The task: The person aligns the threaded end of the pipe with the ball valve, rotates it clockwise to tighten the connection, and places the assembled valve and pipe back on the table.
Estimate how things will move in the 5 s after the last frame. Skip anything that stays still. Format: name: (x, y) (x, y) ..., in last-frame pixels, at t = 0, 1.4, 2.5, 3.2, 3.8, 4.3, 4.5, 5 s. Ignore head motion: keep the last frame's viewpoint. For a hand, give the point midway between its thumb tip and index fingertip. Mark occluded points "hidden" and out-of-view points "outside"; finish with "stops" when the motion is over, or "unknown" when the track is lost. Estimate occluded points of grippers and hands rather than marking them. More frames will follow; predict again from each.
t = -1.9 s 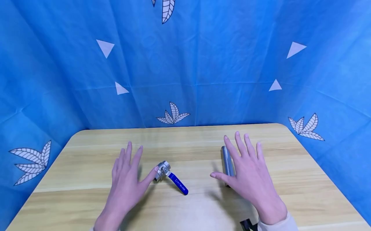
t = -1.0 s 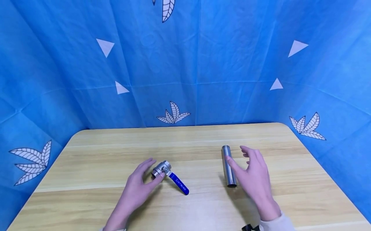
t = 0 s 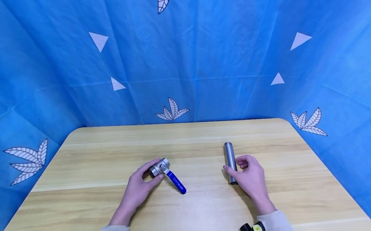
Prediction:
threaded steel pipe: (231, 163) (226, 160) (225, 161) (225, 161) (223, 161) (215, 165) (210, 168) (204, 171)
left hand: (158, 169) (155, 168) (156, 169) (157, 172) (155, 171) (159, 173) (160, 174) (164, 175)
right hand: (229, 164) (228, 168) (230, 172) (229, 170) (230, 165) (225, 166) (220, 168) (215, 168)

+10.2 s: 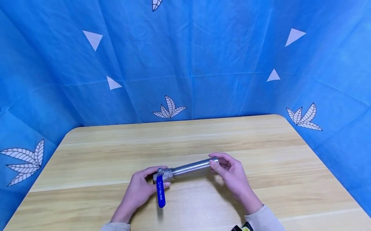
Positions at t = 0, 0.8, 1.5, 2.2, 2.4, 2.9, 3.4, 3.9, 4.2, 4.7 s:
right hand: (208, 160) (209, 160) (208, 162) (209, 159) (210, 159) (209, 161) (208, 164) (208, 165) (208, 167) (208, 169)

